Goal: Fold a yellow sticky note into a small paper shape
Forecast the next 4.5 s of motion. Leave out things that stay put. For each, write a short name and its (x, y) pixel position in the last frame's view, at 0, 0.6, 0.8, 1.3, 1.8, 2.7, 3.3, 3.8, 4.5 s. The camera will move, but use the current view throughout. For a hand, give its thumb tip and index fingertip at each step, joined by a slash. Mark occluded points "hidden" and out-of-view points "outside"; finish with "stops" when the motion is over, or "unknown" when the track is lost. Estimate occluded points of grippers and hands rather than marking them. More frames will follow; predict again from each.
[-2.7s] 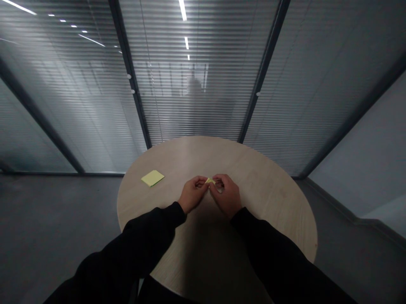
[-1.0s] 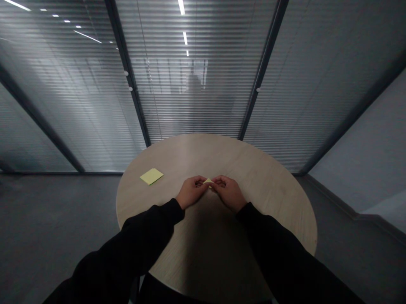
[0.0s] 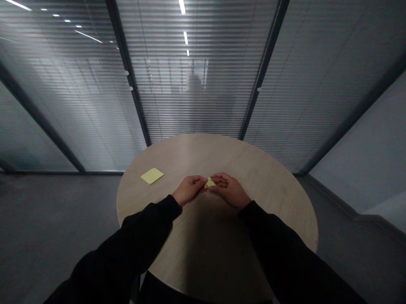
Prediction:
left hand: (209, 179)/(208, 186) (208, 178)/(208, 183) (208, 177)/(208, 182) (209, 180)/(208, 183) (211, 184)/(208, 184) (213, 186)/(210, 183) stops
right hand: (209, 188)/(211, 179) (213, 182)/(212, 178) (212, 183)/(211, 179) (213, 182)/(214, 184) (213, 182)/(214, 183) (215, 184)/(214, 183) (214, 184)/(215, 185) (217, 179)/(215, 181) (215, 186)/(213, 184)

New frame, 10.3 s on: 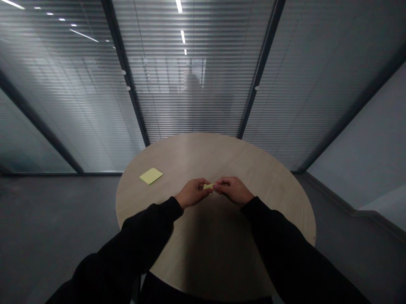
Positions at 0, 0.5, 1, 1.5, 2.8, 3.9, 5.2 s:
left hand: (214, 191)/(211, 190) (214, 189)/(211, 192) (215, 192)/(212, 186) (212, 182)/(211, 188) (211, 179)/(209, 184) (210, 180)/(209, 185) (211, 179)/(210, 181)
right hand: (213, 186)/(215, 189) (213, 184)/(214, 188) (212, 186)/(212, 182) (211, 185)/(214, 184) (211, 182)/(213, 180) (211, 180)/(210, 181) (208, 185)/(211, 183)

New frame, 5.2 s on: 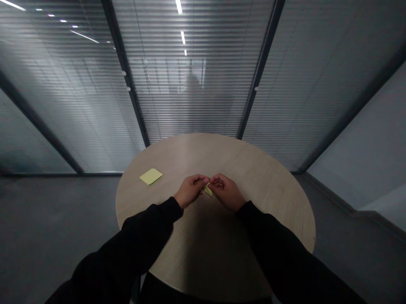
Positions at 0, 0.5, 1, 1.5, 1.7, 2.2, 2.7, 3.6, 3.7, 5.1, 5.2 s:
folded yellow sticky note: (208, 190) (207, 189) (211, 184) stops
right hand: (208, 185)/(211, 184) (207, 185)/(209, 184) (212, 179)/(213, 179) (212, 179)/(212, 177) (211, 179)/(212, 179) (211, 179)/(211, 179) (209, 181)/(210, 176) (212, 180)/(213, 175) (211, 180)/(212, 175) (214, 174)/(208, 178) (213, 175)/(208, 180)

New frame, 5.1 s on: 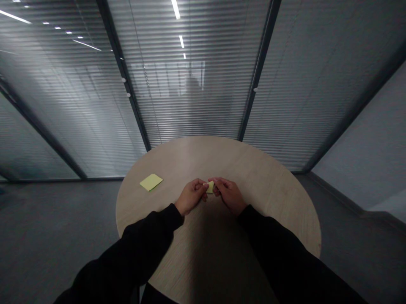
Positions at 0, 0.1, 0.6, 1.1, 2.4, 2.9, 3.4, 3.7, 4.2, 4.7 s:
right hand: (213, 178)/(208, 182) (213, 179)/(208, 184) (213, 180)/(210, 185) (214, 181)/(210, 184) (213, 182)/(212, 187) (212, 183)/(212, 187) (211, 185)/(211, 189) (214, 184)/(213, 188) (211, 187)/(211, 186) (216, 183)/(212, 181)

